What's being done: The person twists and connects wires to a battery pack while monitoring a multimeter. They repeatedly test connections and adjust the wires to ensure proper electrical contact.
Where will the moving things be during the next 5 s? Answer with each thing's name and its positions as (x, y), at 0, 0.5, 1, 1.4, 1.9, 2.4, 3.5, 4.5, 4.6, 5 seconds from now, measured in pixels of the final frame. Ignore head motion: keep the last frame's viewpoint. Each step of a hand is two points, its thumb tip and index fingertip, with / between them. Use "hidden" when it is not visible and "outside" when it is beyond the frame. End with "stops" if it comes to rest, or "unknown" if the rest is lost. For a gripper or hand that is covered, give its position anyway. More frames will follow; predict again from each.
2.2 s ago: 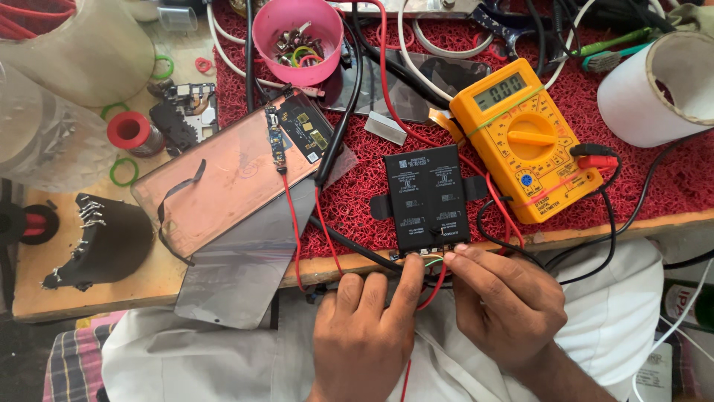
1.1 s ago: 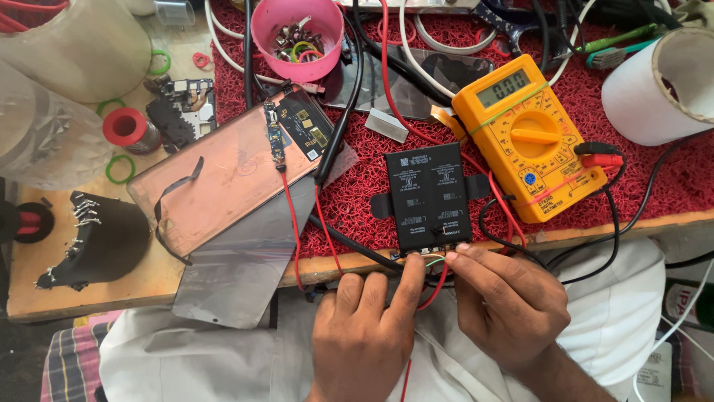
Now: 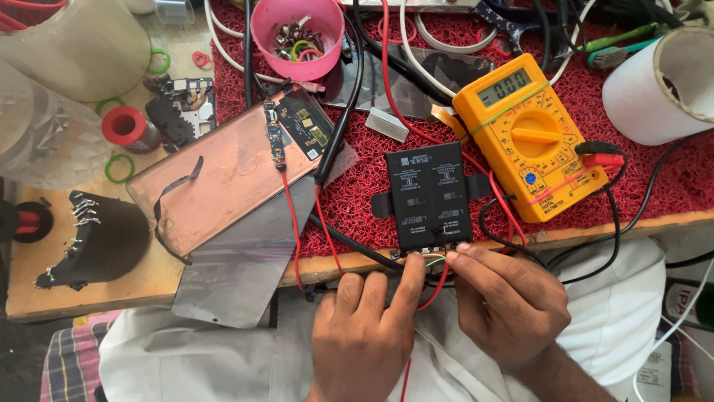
right hand: (458, 259)/(456, 252) (459, 260)/(456, 252) (458, 260)/(456, 252) (459, 259)/(457, 251) (459, 258)/(456, 250) (458, 257)/(475, 246) (457, 256)/(470, 253) (460, 261)/(455, 252) (461, 262)/(454, 253) (461, 267)/(459, 259)

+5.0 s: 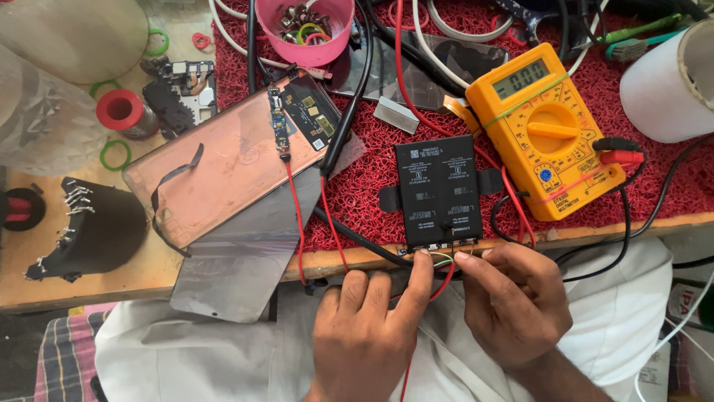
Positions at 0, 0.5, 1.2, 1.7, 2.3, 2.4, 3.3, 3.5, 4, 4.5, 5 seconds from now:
red test lead wire: (446, 283) (446, 282) (446, 281) (445, 281) (443, 279) (442, 280) (441, 281) (441, 281) (439, 284) (435, 290) (434, 290)
left hand: (408, 291)/(422, 252) (407, 290)/(422, 252) (403, 299)/(423, 253) (401, 315)/(421, 253) (396, 314)/(418, 251) (397, 315)/(418, 251) stops
right hand: (468, 263)/(467, 255) (470, 259)/(465, 255) (472, 257)/(467, 250) (469, 255)/(466, 248) (465, 254)/(471, 241) (463, 257)/(481, 232) (436, 328)/(473, 247) (432, 334)/(464, 253) (431, 336)/(459, 255) (428, 335)/(448, 259) (429, 331)/(447, 256)

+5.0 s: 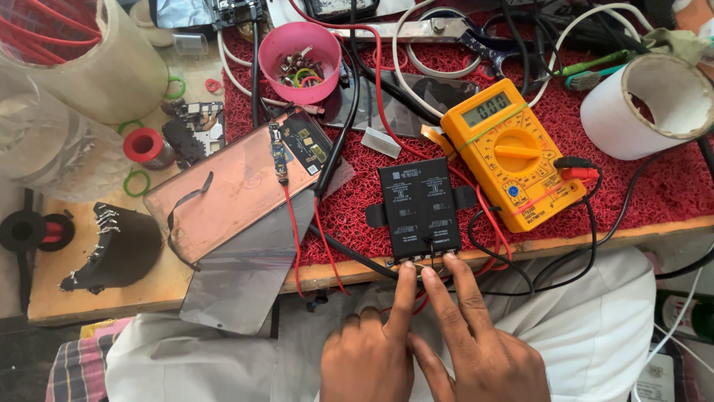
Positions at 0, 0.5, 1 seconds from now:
red test lead wire: (423, 303) (428, 298) (436, 288)
left hand: (394, 332)/(408, 263) (404, 309)/(404, 260) (432, 306)/(419, 277)
right hand: (419, 341)/(430, 269) (435, 329)/(446, 268) (445, 326)/(454, 267)

